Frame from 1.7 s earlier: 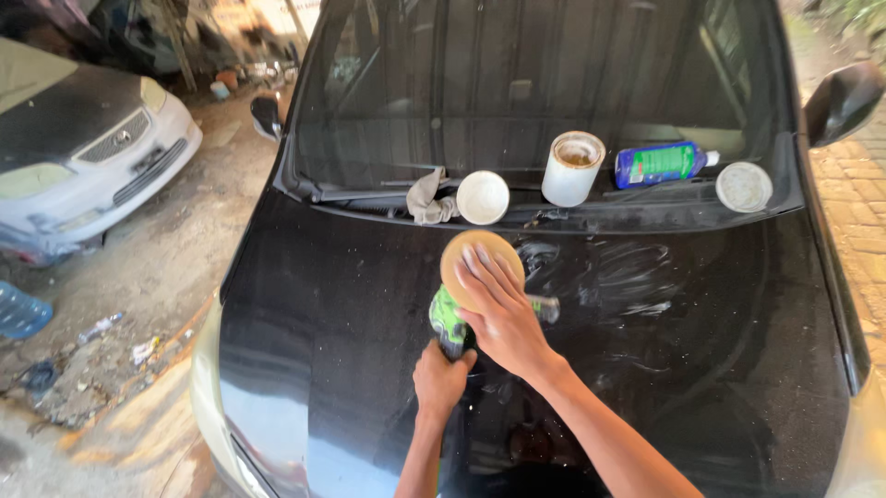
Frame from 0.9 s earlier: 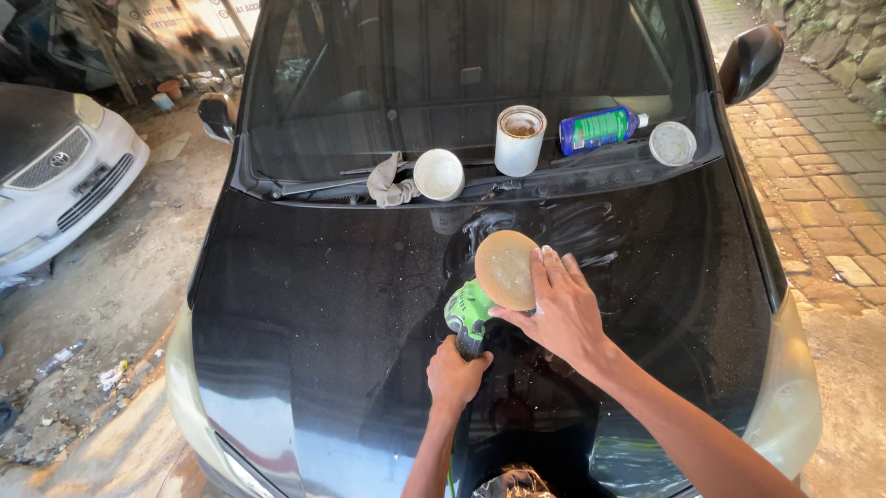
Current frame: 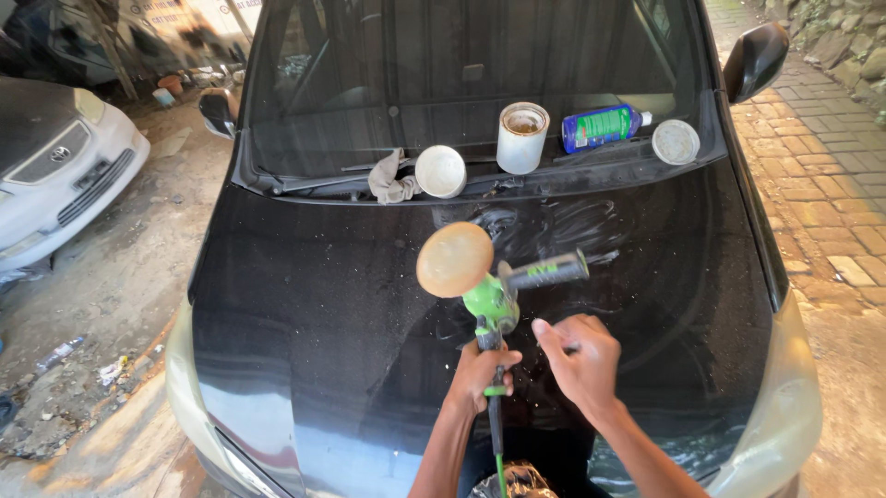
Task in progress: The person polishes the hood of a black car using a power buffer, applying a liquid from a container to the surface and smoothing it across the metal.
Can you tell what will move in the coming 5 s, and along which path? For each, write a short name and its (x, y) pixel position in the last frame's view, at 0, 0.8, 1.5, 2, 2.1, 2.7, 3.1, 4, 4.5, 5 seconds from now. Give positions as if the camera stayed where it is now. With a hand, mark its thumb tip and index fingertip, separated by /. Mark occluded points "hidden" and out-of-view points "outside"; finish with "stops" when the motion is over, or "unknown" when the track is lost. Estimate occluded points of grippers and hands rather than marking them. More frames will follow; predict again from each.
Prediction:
green power buffer: (485, 295) (615, 233) (616, 257) (602, 239) (561, 220) (537, 223) (504, 273) (489, 315) (462, 322) (481, 260)
dark patterned cloth: (512, 484) (512, 484) (507, 468) (405, 214) (405, 200) (418, 199) (402, 191) stops
left hand: (516, 352)/(505, 350) (477, 242)/(496, 254) (500, 466)/(492, 434) (397, 194)/(383, 176) (395, 177)/(380, 164) (413, 174)/(385, 170) (481, 309)/(462, 314) (484, 355)/(471, 383) (459, 364)/(445, 397) (470, 287)/(455, 325)
right hand: (530, 322)/(545, 326) (596, 267)/(595, 255) (604, 289)/(612, 274) (581, 270)/(593, 253) (544, 249)/(556, 236) (522, 248)/(531, 239) (519, 296)/(527, 294) (506, 341)/(526, 330) (501, 345)/(513, 327) (511, 278)/(525, 269)

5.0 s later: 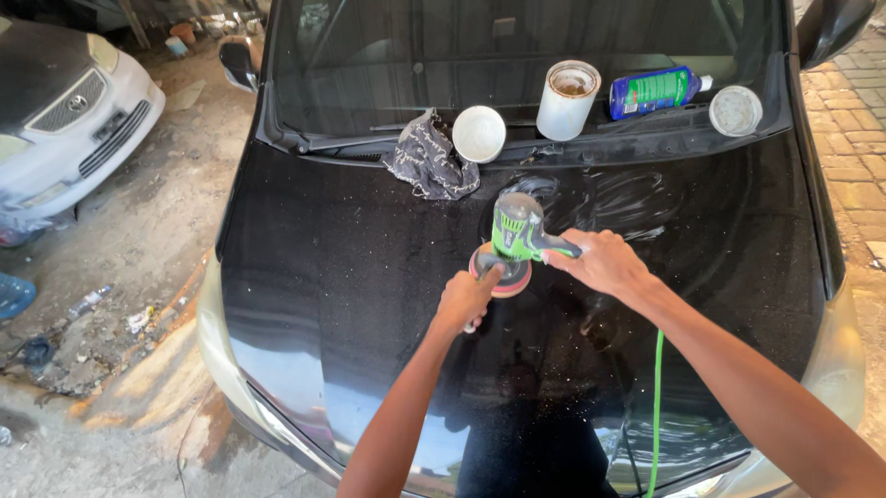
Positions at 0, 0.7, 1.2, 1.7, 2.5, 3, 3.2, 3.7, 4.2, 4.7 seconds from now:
green power buffer: (514, 238) (537, 185) (552, 154) (546, 172) (502, 241) (475, 283) (471, 287) (490, 280) (531, 237) (552, 200)
left hand: (502, 266)/(484, 303) (528, 209)/(512, 242) (542, 182)/(524, 215) (537, 201)/(518, 238) (497, 270)/(484, 314) (472, 315)/(461, 363) (467, 319)/(457, 367) (486, 310)/(472, 357) (525, 267)/(507, 310) (545, 227)/(523, 267)
right hand: (546, 258)/(559, 250) (569, 197)/(576, 193) (582, 169)/(591, 168) (579, 188)/(588, 185) (539, 255)/(550, 245) (511, 299)/(523, 286) (508, 303)/(521, 289) (526, 295)/(539, 283) (567, 255)/(578, 244) (588, 217)/(601, 210)

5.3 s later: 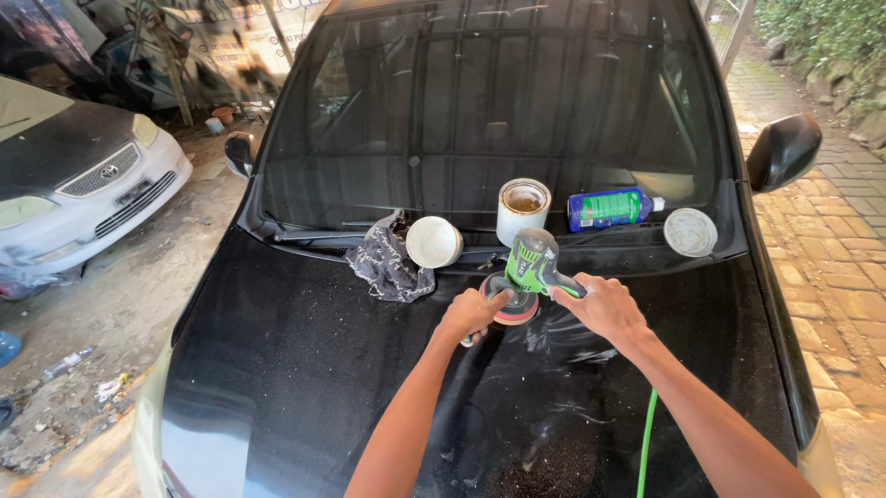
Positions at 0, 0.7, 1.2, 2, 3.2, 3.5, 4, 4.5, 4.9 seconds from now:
green power buffer: (529, 268) (581, 266) (617, 265) (673, 268) (542, 280) (508, 282) (461, 290) (444, 302) (477, 307)
left hand: (513, 292)/(484, 326) (564, 286)/(534, 316) (599, 287)/(563, 316) (652, 288)/(617, 311) (523, 303)/(489, 333) (490, 305)/(458, 336) (445, 315)/(417, 347) (429, 327)/(402, 362) (460, 331)/(431, 365)
right hand: (553, 292)/(571, 287) (605, 290)/(624, 290) (642, 291)/(663, 300) (696, 298)/(712, 315) (563, 311)/(588, 318) (528, 309)/(556, 313) (481, 316)/(507, 319) (466, 328)/(492, 326) (498, 336)/(525, 335)

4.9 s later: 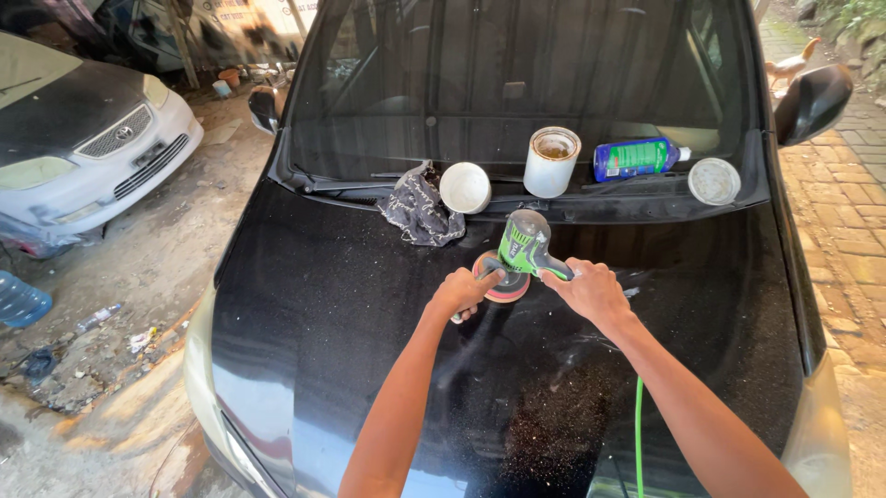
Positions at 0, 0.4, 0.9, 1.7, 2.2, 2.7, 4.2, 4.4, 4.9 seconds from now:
green power buffer: (521, 249) (555, 249) (611, 249) (687, 247) (710, 262) (647, 269) (468, 267) (453, 274) (487, 281)
left hand: (504, 272)/(474, 304) (536, 272)/(504, 302) (591, 271)/(553, 300) (665, 267)/(621, 292) (686, 282)/(642, 294) (623, 290)/(579, 311) (451, 292)/(423, 324) (437, 301)/(409, 333) (469, 307)/(439, 339)
right hand: (542, 276)/(566, 277) (576, 276)/(602, 282) (633, 280)/(657, 289) (707, 280)/(726, 293) (730, 297)/(747, 318) (663, 305)/(685, 319) (486, 295)/(516, 302) (472, 302)/(502, 305) (508, 313)/(538, 317)

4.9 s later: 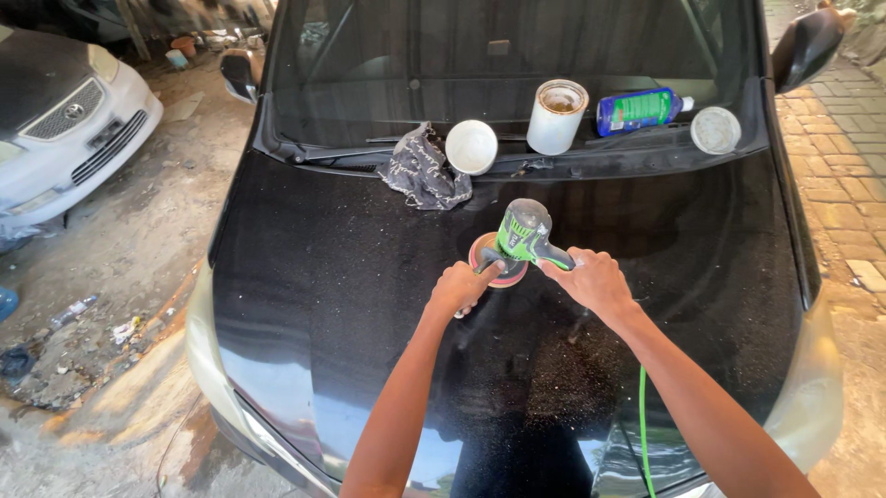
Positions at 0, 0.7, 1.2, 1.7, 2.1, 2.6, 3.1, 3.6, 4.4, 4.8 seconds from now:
green power buffer: (519, 237) (594, 233) (650, 228) (696, 235) (650, 242) (562, 239) (520, 240) (477, 248) (478, 257) (530, 255)
left hand: (503, 263)/(474, 298) (579, 257)/(539, 290) (632, 253)/(591, 282) (673, 260)/(626, 279) (627, 266)/(584, 287) (544, 263)/(507, 294) (502, 267)/(471, 300) (461, 273)/(433, 309) (464, 286)/(435, 320) (516, 283)/(481, 315)
right hand: (542, 266)/(570, 269) (616, 264)/(643, 274) (670, 261)/(694, 273) (712, 272)/(737, 285) (668, 278)/(692, 293) (584, 270)/(609, 279) (541, 271)/(567, 276) (498, 275)/(525, 277) (502, 287)/(530, 289) (553, 290)/(580, 295)

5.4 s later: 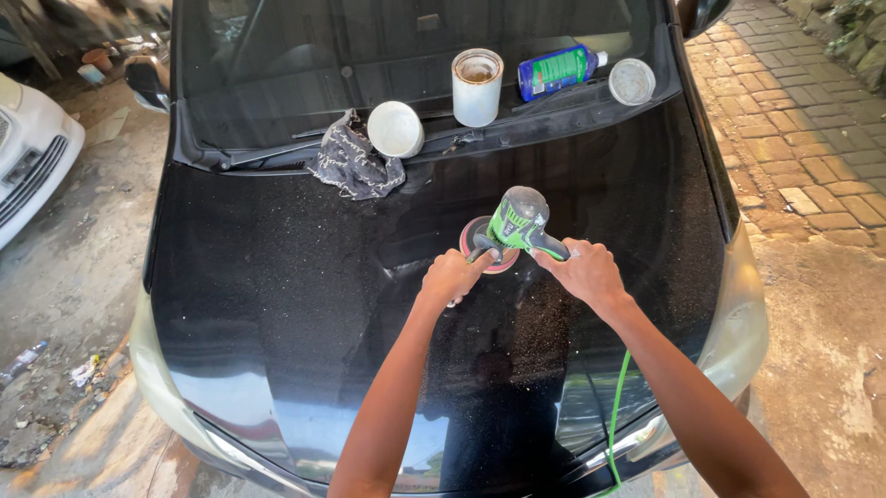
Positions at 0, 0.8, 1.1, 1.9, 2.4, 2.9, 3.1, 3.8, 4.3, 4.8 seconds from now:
green power buffer: (514, 224) (585, 216) (615, 224) (523, 237) (463, 242) (422, 249) (403, 254) (355, 280) (427, 267) (488, 261)
left hand: (499, 252)/(465, 286) (569, 244)/(532, 273) (592, 250)/(555, 269) (504, 265)/(471, 292) (448, 272)/(421, 305) (409, 280)/(385, 316) (390, 285)/(368, 322) (346, 311)/(328, 351) (412, 298)/(390, 331) (472, 292)/(442, 321)
right hand: (535, 256)/(563, 263) (605, 251)/(631, 264) (632, 258)/(654, 269) (542, 272)/(568, 285) (485, 275)/(516, 280) (445, 279)/(476, 280) (426, 283)/(457, 280) (382, 304)/(415, 300) (450, 298)/(480, 297) (509, 295)/(535, 303)

